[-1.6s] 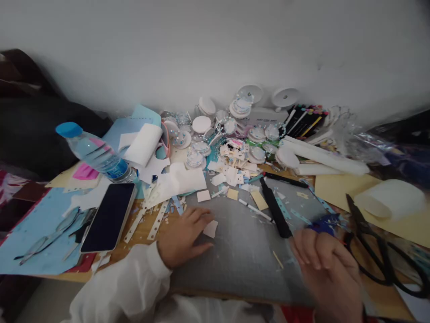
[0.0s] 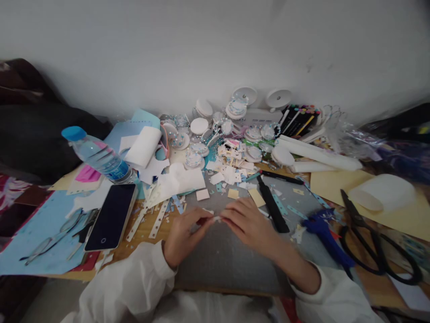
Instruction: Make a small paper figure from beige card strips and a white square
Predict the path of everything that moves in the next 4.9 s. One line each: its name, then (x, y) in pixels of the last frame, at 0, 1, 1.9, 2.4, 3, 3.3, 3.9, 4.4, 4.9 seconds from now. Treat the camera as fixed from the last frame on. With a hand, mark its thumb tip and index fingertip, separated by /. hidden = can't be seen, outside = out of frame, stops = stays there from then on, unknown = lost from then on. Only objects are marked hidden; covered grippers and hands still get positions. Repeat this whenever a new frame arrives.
narrow white paper strip: (216, 219) (200, 226) (215, 239) (214, 241) (216, 237) stops
black craft knife: (273, 205) (269, 200) (287, 230) (267, 264) (239, 283) (235, 281) (233, 282) (233, 282) (235, 279)
left hand: (213, 221)/(214, 218) (186, 232)/(186, 227) (203, 244)/(207, 240) (209, 245)/(212, 239) (206, 244)/(208, 241) (205, 243)/(208, 243) stops
right hand: (224, 220)/(220, 218) (270, 204)/(276, 198) (284, 242)/(282, 232) (267, 283)/(263, 262) (247, 305)/(242, 274) (240, 304)/(236, 272) (240, 305)/(234, 273) (252, 313)/(232, 273) (245, 302)/(234, 269)

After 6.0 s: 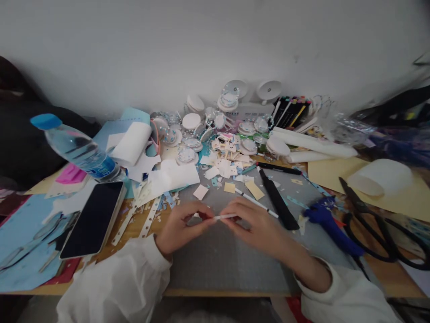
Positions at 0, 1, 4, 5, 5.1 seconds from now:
narrow white paper strip: (226, 216) (238, 189) (235, 187) stops
tiny white paper piece: hidden (198, 202) (201, 201) (205, 210) (205, 211)
blue hot glue gun: (329, 223) (329, 223) (263, 191) (262, 204) (262, 204)
left hand: (215, 222)/(215, 220) (199, 202)/(198, 199) (200, 198)/(202, 200) (205, 211)/(207, 207) (206, 212)/(207, 210)
right hand: (225, 222)/(221, 221) (244, 190)/(241, 184) (248, 202)/(256, 204) (249, 208)/(252, 201) (249, 208)/(252, 201)

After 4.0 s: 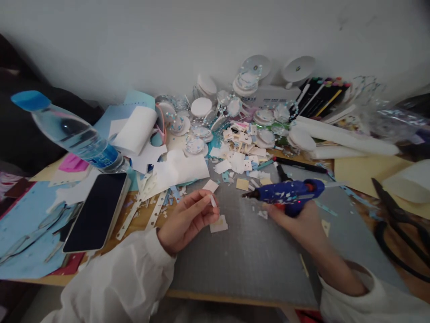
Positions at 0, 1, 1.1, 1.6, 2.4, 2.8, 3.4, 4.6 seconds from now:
tiny white paper piece: (213, 201) (218, 212) (219, 214) (220, 214) (220, 214) (220, 213) (219, 212) (222, 219)
blue hot glue gun: (288, 193) (285, 208) (286, 208) (285, 211) (281, 212) (281, 215) (281, 218) (314, 187)
left hand: (212, 198)/(214, 200) (219, 214)/(220, 210) (220, 216)/(221, 213) (222, 218)/(220, 214) (221, 218)/(220, 213) (222, 218)/(220, 213) (220, 216)/(218, 213) (218, 221)/(225, 223)
right hand: (267, 205)/(277, 207) (269, 211)/(273, 204) (269, 211)/(273, 204) (266, 211)/(272, 206) (264, 212)/(271, 206) (265, 213)/(271, 208) (266, 216)/(271, 211) (281, 189)/(291, 208)

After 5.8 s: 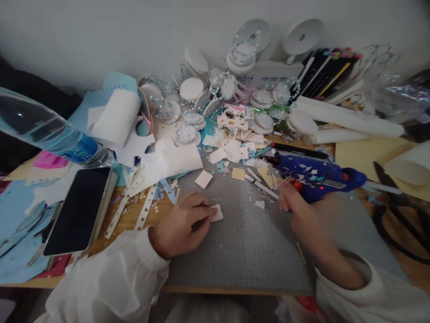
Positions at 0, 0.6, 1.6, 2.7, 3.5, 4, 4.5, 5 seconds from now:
blue hot glue gun: (314, 174) (314, 174) hidden (341, 203) stops
beige card square: (238, 174) (238, 174) (238, 174) (245, 186) (229, 268) (234, 233) (231, 224) (231, 221)
left hand: (210, 215)/(222, 216) (212, 217)/(215, 217) (208, 213)/(207, 222) (210, 218)/(215, 199) (218, 267)/(218, 262) (216, 263)/(234, 248) (220, 258)/(235, 228) (220, 247)/(228, 231)

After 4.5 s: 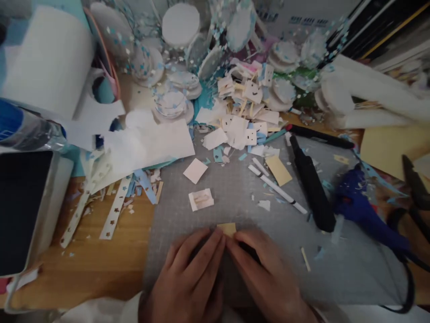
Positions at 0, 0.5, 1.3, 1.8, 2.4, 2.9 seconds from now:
blue hot glue gun: (363, 208) (363, 208) (363, 208) (363, 208) (355, 204) (355, 202)
beige card square: (227, 230) (227, 228) (223, 240) (224, 245) (227, 263) (222, 256)
left hand: (211, 273)/(232, 240) (212, 261)/(222, 240) (208, 276)/(223, 257) (222, 287)/(233, 262) (220, 295)/(237, 282) (214, 284)/(231, 272)
right hand: (232, 250)/(223, 243) (233, 250)/(219, 240) (318, 247)/(309, 237) outside/(407, 259) (372, 230)/(371, 212) (340, 196)/(332, 181)

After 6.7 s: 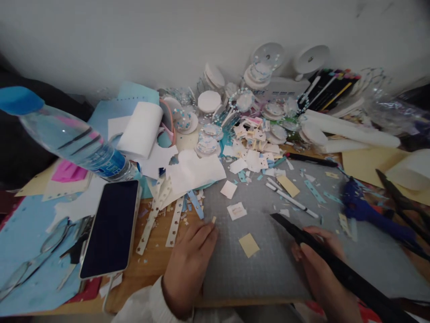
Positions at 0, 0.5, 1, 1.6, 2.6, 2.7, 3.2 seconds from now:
black craft knife: (329, 260) (325, 250) (326, 248) (354, 271) (349, 274) (351, 271) (327, 282)
cream star-punched paper strip: (148, 230) (143, 195) (142, 203) (142, 220) stops
left hand: (213, 242)/(221, 232) (158, 217)/(161, 192) (168, 223)/(174, 211) (183, 232)/(178, 225) (255, 222)/(258, 220) (254, 221)/(260, 214) (258, 268)/(258, 246)
right hand: (299, 241)/(304, 232) (303, 238)/(306, 229) (307, 237)/(305, 229) (316, 244)/(314, 235) (312, 245)/(315, 235) (315, 243)/(315, 231) (300, 269)/(298, 249)

